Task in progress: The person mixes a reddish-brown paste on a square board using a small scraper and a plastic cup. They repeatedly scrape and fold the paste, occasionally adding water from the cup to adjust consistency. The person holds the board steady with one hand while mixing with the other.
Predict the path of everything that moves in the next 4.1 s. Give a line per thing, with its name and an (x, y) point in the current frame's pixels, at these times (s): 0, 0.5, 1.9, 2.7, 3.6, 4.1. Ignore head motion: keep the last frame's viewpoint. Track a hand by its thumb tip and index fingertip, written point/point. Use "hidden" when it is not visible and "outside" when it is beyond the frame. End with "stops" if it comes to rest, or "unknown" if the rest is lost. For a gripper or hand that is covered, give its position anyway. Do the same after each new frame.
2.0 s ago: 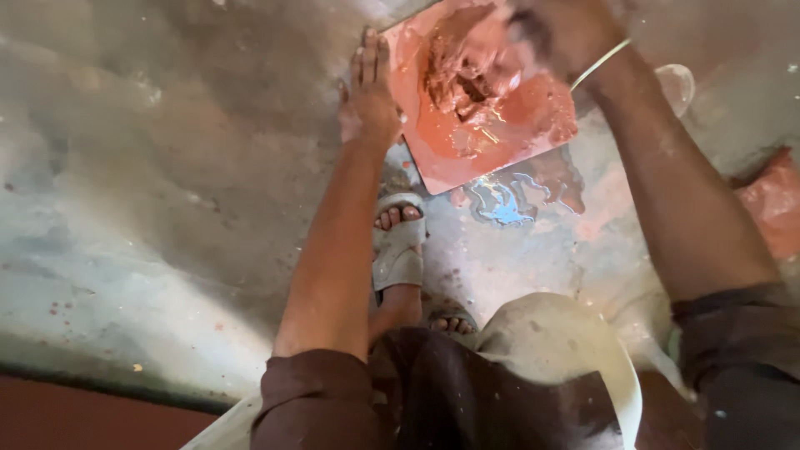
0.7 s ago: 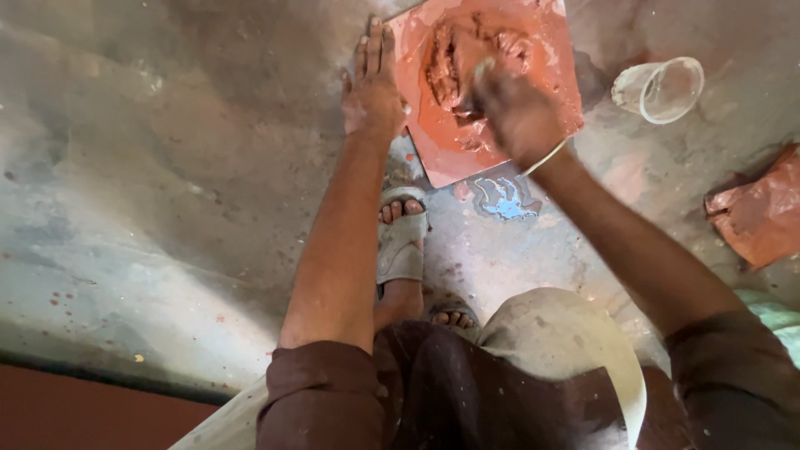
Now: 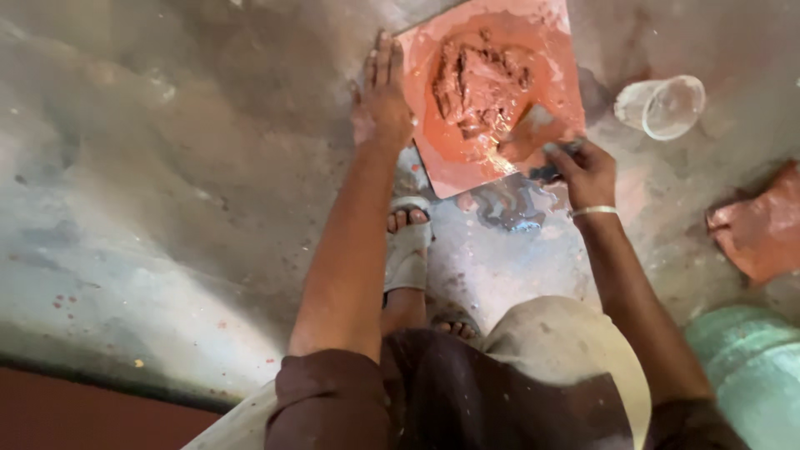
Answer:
small scraper with blue handle: (538, 138) (512, 170) (509, 64) (510, 61) (574, 57) (554, 74)
reddish-brown paste: (482, 85) (484, 80) (474, 72) (470, 70) (479, 66) (479, 68)
right hand: (557, 137)/(558, 140) (526, 179)/(529, 173) (536, 55)/(527, 46) (540, 59)/(524, 49) (604, 35)/(600, 33) (568, 58)/(582, 54)

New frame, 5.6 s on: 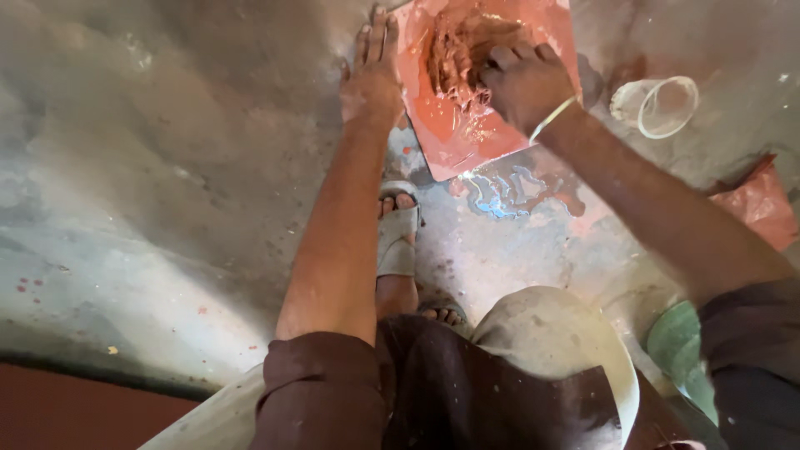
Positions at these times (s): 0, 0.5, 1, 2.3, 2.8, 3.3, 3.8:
small scraper with blue handle: (490, 63) (451, 46) (414, 31) (439, 68) (443, 111) (465, 102) (479, 77)
reddish-brown paste: (465, 58) (465, 65) (465, 71) (448, 88) (487, 72) (485, 71) (463, 82)
left hand: (397, 87)/(391, 20) (397, 94)/(394, 24) (389, 85)/(387, 17) (389, 89)/(394, 31) (398, 86)/(395, 31) (404, 94)/(392, 30) (411, 95)/(390, 31)

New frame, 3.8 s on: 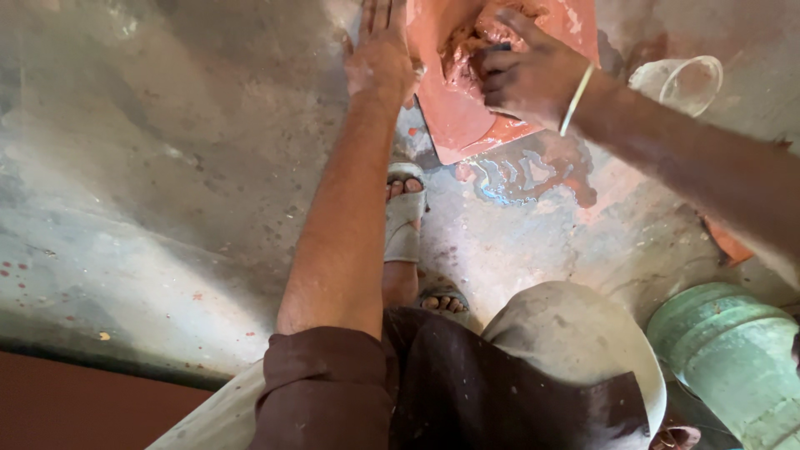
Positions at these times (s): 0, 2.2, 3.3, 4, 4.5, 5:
small scraper with blue handle: (492, 45) (553, 30) (513, 50) (497, 101) (496, 48) (513, 39)
right hand: (512, 96)/(504, 100) (539, 18)/(548, 19) (527, 48)/(522, 34) (509, 107)/(515, 103) (511, 88)/(505, 37) (526, 37)/(531, 24)

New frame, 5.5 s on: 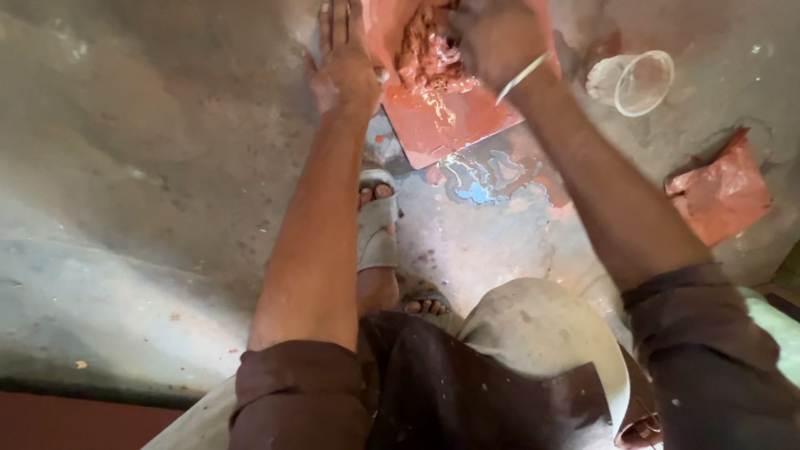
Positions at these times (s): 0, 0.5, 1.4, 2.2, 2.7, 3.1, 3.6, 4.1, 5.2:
small scraper with blue handle: (452, 27) (543, 89) (534, 88) (511, 99) (508, 116) (479, 87) (459, 71) (460, 54) (391, 69)
reddish-brown paste: (432, 50) (452, 56) (451, 56) (448, 57) (448, 60) (446, 52) (436, 50) (433, 52) (462, 35)
left hand: (381, 73)/outside (378, 76)/(352, 3) (379, 81)/(354, 8) (377, 79)/(351, 7) (379, 76)/(352, 4) (378, 79)/(352, 9) (380, 79)/(351, 9) (377, 75)/(351, 14) (365, 85)/(361, 16)
right hand: (466, 43)/(460, 19) (560, 82)/(564, 71) (543, 105)/(535, 85) (523, 111)/(519, 103) (506, 124)/(517, 142) (484, 94)/(488, 92) (477, 89)/(461, 66) (468, 83)/(462, 67) (422, 98)/(406, 86)

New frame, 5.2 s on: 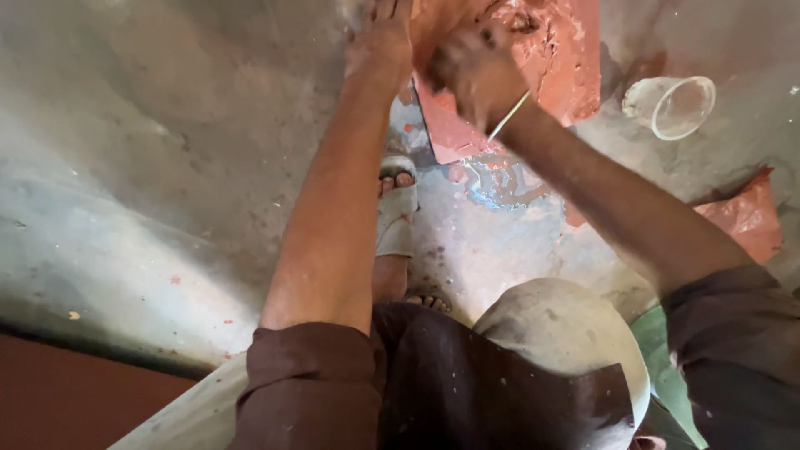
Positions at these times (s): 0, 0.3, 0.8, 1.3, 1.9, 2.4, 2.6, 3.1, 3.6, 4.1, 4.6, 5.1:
small scraper with blue handle: (435, 53) (449, 82) (495, 14) outside (538, 90) (499, 100) (531, 66) (493, 49) (510, 13) outside (441, 49) (468, 90)
reddish-brown paste: (515, 27) (510, 43) (467, 44) (495, 31) (490, 32) (495, 34) (499, 16) (499, 19) (480, 37) (495, 21) (522, 22) (507, 39)
left hand: (403, 66)/outside (408, 69)/outside (421, 68)/outside (422, 72)/outside (425, 76)/outside (415, 72)/outside (418, 73)/outside (407, 65)/outside (405, 71)/outside (407, 64)/outside (396, 52)/outside (408, 55)/outside
right hand: (462, 88)/(447, 73) (461, 125)/(444, 124) (517, 58)/(516, 54) (511, 11)/(518, 9) (553, 92)/(560, 93) (500, 91)/(504, 92) (529, 52)/(534, 55) (508, 80)/(509, 67) (515, 31)/(517, 23) outside (453, 64)/(440, 52) (483, 135)/(472, 138)

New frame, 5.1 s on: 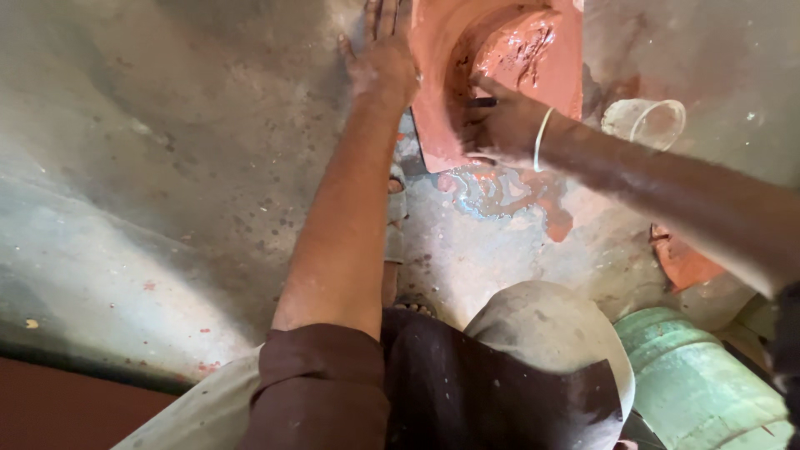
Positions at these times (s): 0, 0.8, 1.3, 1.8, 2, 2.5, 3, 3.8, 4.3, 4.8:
small scraper with blue handle: (470, 100) (547, 16) (519, 80) (500, 68) (525, 32) (508, 53) (525, 17) outside (503, 96) (500, 56)
reddish-brown paste: (510, 53) (501, 44) (505, 40) (501, 46) (496, 44) (490, 50) (490, 48) (497, 50) (497, 42) (499, 40)
left hand: (411, 64)/outside (418, 77)/outside (421, 78)/outside (424, 80)/outside (425, 79)/outside (413, 72)/outside (406, 65)/outside (413, 70)/outside (404, 61)/outside (419, 73)/outside
right hand: (484, 145)/(473, 147) (553, 23)/(552, 18) (514, 85)/(516, 82) (512, 91)/(508, 72) (520, 57)/(512, 36) (515, 60)/(515, 49) (522, 6)/outside (497, 15)/(486, 14) (511, 104)/(510, 105) (510, 91)/(509, 59)

